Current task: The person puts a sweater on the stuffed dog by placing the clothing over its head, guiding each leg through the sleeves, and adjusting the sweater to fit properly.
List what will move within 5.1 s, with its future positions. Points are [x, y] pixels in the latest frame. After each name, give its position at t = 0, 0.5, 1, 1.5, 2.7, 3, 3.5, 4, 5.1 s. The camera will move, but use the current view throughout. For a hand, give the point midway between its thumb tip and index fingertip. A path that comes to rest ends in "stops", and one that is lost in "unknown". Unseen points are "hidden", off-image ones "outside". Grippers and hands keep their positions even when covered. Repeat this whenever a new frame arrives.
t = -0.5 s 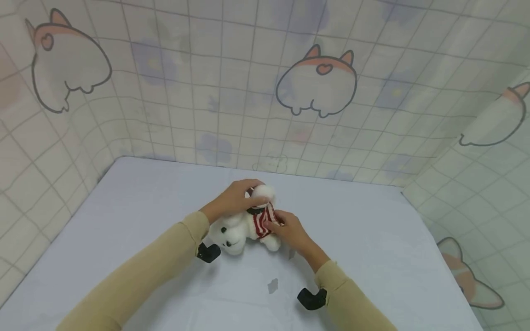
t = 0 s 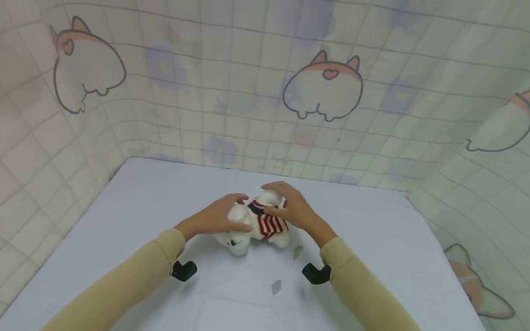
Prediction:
white stuffed dog: [253, 223] [251, 223] [260, 215] [280, 218] [278, 219] [280, 218] [280, 217] [288, 211] [292, 209]
red and white striped sweater: [268, 222] [267, 220] [270, 224] [270, 223] [272, 231] [272, 228] [273, 224] [285, 205] [290, 200]
left hand: [250, 209] [241, 217] [252, 203] [265, 190] [280, 216] [284, 212] [279, 210] [272, 213] [280, 207]
right hand: [263, 197] [266, 198] [275, 210] [289, 212] [284, 204] [292, 205] [284, 207] [301, 196] [306, 194]

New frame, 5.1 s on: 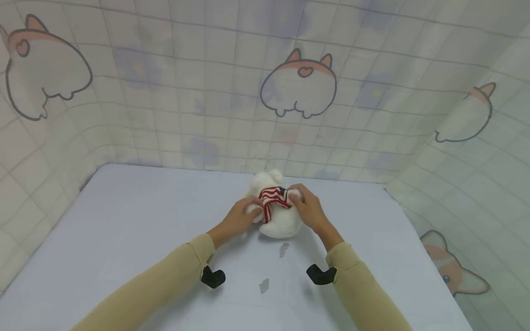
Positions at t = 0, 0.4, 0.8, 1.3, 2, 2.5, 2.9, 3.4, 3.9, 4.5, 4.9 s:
white stuffed dog: [274, 207] [282, 208] [286, 210] [282, 209] [283, 210] [285, 209] [282, 209] [275, 211] [267, 211] [268, 210] [277, 198]
red and white striped sweater: [272, 198] [280, 197] [283, 198] [281, 198] [281, 199] [283, 198] [279, 202] [266, 206] [264, 205] [267, 203] [273, 195]
left hand: [263, 205] [266, 198] [270, 206] [266, 205] [270, 206] [273, 202] [271, 206] [260, 207] [262, 202] [258, 201] [259, 190]
right hand: [287, 191] [296, 193] [301, 194] [297, 194] [297, 195] [298, 196] [289, 201] [286, 193] [272, 200] [277, 204] [283, 198]

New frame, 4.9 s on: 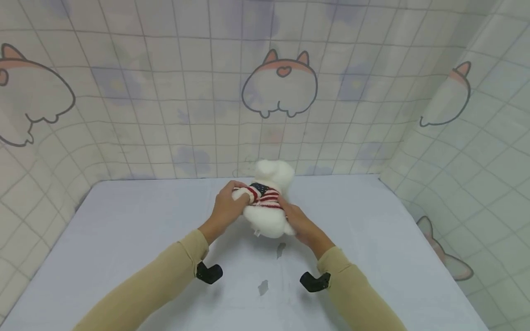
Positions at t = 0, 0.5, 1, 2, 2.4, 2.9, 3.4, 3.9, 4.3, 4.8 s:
white stuffed dog: [267, 199] [275, 196] [257, 190] [257, 193] [255, 198] [258, 191] [257, 190] [257, 189] [259, 191] [261, 196]
red and white striped sweater: [263, 196] [271, 197] [257, 199] [256, 203] [255, 212] [257, 204] [256, 203] [255, 202] [255, 202] [262, 208]
left hand: [248, 191] [255, 192] [245, 196] [245, 213] [243, 219] [247, 205] [247, 203] [250, 199] [252, 198] [254, 200]
right hand: [274, 198] [276, 196] [263, 195] [265, 210] [264, 219] [266, 206] [268, 202] [265, 205] [266, 212] [286, 199]

